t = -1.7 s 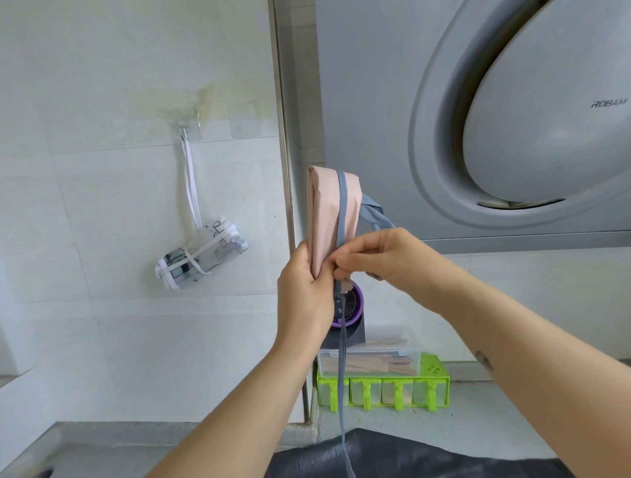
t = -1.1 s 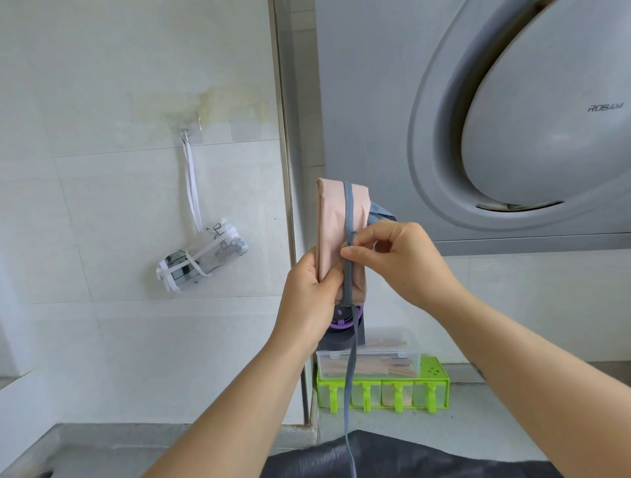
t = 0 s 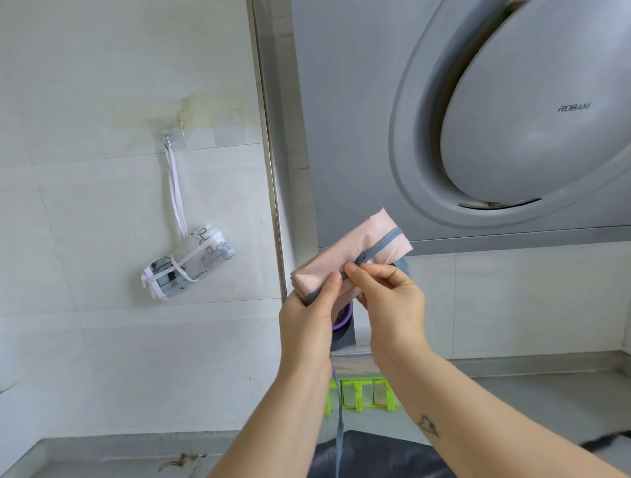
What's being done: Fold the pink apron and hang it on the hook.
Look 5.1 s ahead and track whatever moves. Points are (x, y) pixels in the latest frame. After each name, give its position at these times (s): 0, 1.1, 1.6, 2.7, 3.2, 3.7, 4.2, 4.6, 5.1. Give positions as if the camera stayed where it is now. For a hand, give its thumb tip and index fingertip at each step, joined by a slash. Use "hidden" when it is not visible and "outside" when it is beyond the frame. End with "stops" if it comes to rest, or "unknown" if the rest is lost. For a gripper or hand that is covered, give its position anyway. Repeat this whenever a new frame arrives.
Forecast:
pink apron with gray straps: (352, 259) (329, 293) (367, 329) (378, 306) (328, 270) (329, 282) (352, 331) (347, 335) (340, 324)
left hand: (338, 273)/(333, 270) (315, 298)/(308, 284) (337, 326)/(343, 295) (347, 306)/(347, 279) (317, 275)/(307, 266) (323, 288)/(312, 288) (335, 326)/(333, 304) (326, 318)/(331, 290) (346, 312)/(349, 279)
right hand: (343, 266)/(357, 273) (349, 306)/(353, 318) (371, 287)/(383, 298) (360, 290)/(373, 302) (342, 302)/(334, 315) (336, 297)/(341, 314) (346, 324)/(352, 317) (342, 311)/(348, 312) (353, 294)/(354, 300)

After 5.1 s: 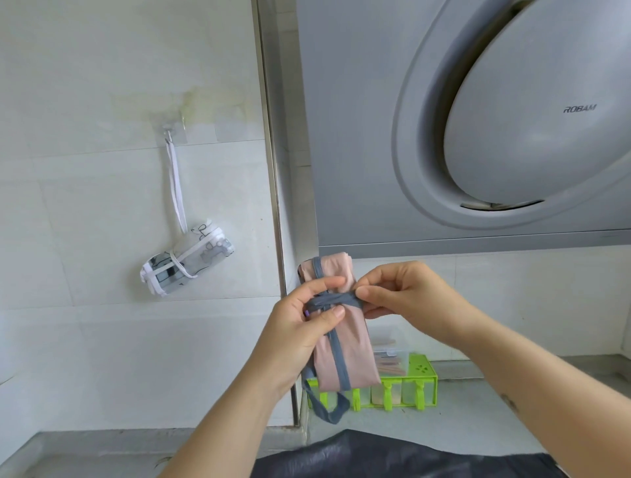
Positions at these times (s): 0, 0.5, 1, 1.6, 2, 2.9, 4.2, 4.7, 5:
pink apron with gray straps: (340, 323) (343, 321) (335, 291) (337, 296) (338, 286) (337, 256) (357, 281) (356, 311) (373, 306)
left hand: (347, 311)/(351, 278) (347, 306)/(355, 275) (337, 273)/(347, 247) (333, 282)/(343, 252) (331, 278)/(341, 239) (332, 280)/(348, 251) (334, 299)/(323, 271) (324, 322)/(325, 338) (264, 283)/(267, 280)
right hand: (354, 293)/(355, 299) (354, 288)/(368, 290) (344, 272)/(338, 258) (342, 275)/(344, 282) (345, 269)/(343, 267) (364, 264)/(356, 263) (358, 276)/(349, 270) (348, 297)/(347, 300) (369, 291)/(367, 297)

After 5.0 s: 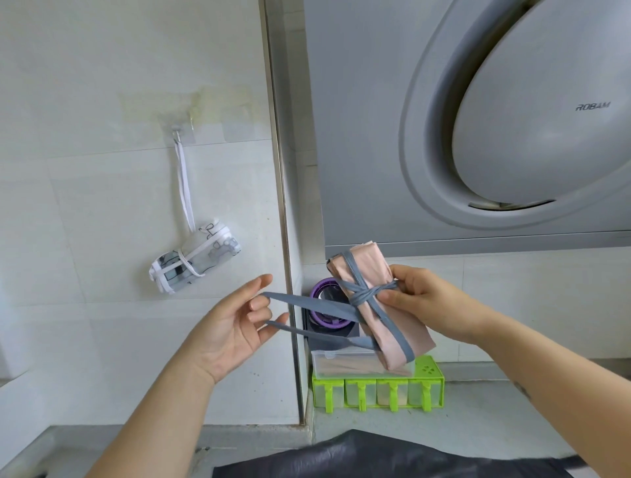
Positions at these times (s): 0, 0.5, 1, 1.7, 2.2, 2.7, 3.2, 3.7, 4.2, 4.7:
pink apron with gray straps: (380, 306) (370, 301) (262, 344) (188, 332) (153, 339) (192, 276) (175, 279) (162, 217) (182, 221) (182, 234)
left hand: (270, 281)/(273, 279) (285, 306)/(289, 307) (249, 226)/(264, 225) (161, 207)/(156, 211) (125, 193)/(119, 204) (127, 218)/(131, 232) (99, 215)/(87, 213) (122, 102)/(133, 112) (168, 122)/(176, 136) (174, 140)/(172, 151)
right hand: (375, 291)/(374, 297) (368, 292)/(364, 293) (285, 325)/(266, 331) (189, 310)/(168, 278) (187, 316)/(182, 301) (207, 255)/(231, 257) (191, 257)/(202, 261) (177, 196)/(185, 183) (196, 204)/(198, 199) (197, 217)/(200, 214)

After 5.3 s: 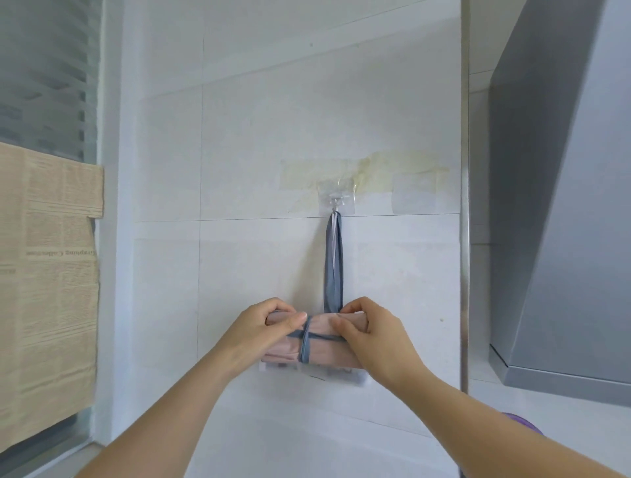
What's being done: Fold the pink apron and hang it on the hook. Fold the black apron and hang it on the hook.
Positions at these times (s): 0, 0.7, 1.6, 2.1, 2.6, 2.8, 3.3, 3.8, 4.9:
left hand: (307, 314)/(300, 320) (294, 349)/(271, 309) outside outside outside outside outside outside outside
right hand: (335, 313)/(339, 312) (353, 371)/(363, 303) unknown

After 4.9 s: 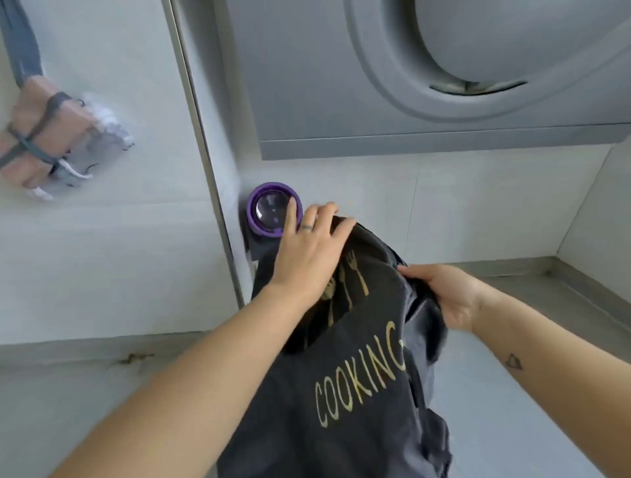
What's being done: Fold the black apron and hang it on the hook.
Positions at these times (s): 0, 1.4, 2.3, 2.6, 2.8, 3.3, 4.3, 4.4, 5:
black apron with gold COOKING print: (350, 375) (362, 433) (332, 442) (333, 442) (331, 432) (322, 285) (199, 319) (207, 319) (235, 288)
left hand: (313, 250)/(339, 219) (270, 392)/(271, 385) (280, 417)/(280, 398) (279, 406)/(275, 405) (275, 390)/(273, 393) (237, 178)/(222, 169) (133, 48)/(114, 64) (132, 54)/(110, 72) (111, 127)/(110, 140)
right hand: (391, 274)/(376, 283) (467, 387)/(452, 370) (381, 392)/(376, 374) (389, 391)/(390, 386) (391, 373)/(393, 372) (406, 208)/(423, 209) (301, 319)/(313, 327) (310, 330)/(313, 329) (396, 208)/(394, 204)

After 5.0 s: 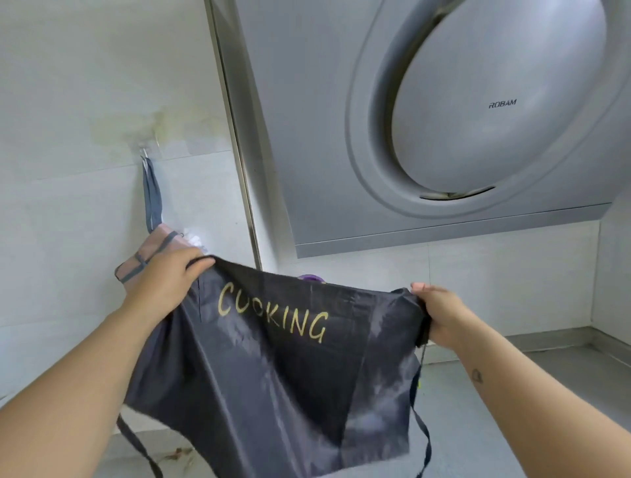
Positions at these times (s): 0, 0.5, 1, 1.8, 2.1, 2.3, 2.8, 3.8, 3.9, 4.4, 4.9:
black apron with gold COOKING print: (286, 365) (328, 336) (328, 367) (358, 342) (381, 376) (409, 381) (384, 351) outside outside stops
left hand: (210, 253)/(206, 261) (225, 243)/(213, 254) (261, 280)/(243, 288) (212, 281)/(224, 288) (194, 287)/(210, 287) (166, 278)/(186, 270) (223, 273)/(224, 271) outside outside outside outside
right hand: (407, 291)/(404, 288) (426, 225)/(425, 224) (438, 281)/(424, 280) (490, 259)/(481, 268) (551, 261)/(535, 268) outside/(606, 229) (540, 257)/(529, 261) outside outside outside outside/(399, 450)

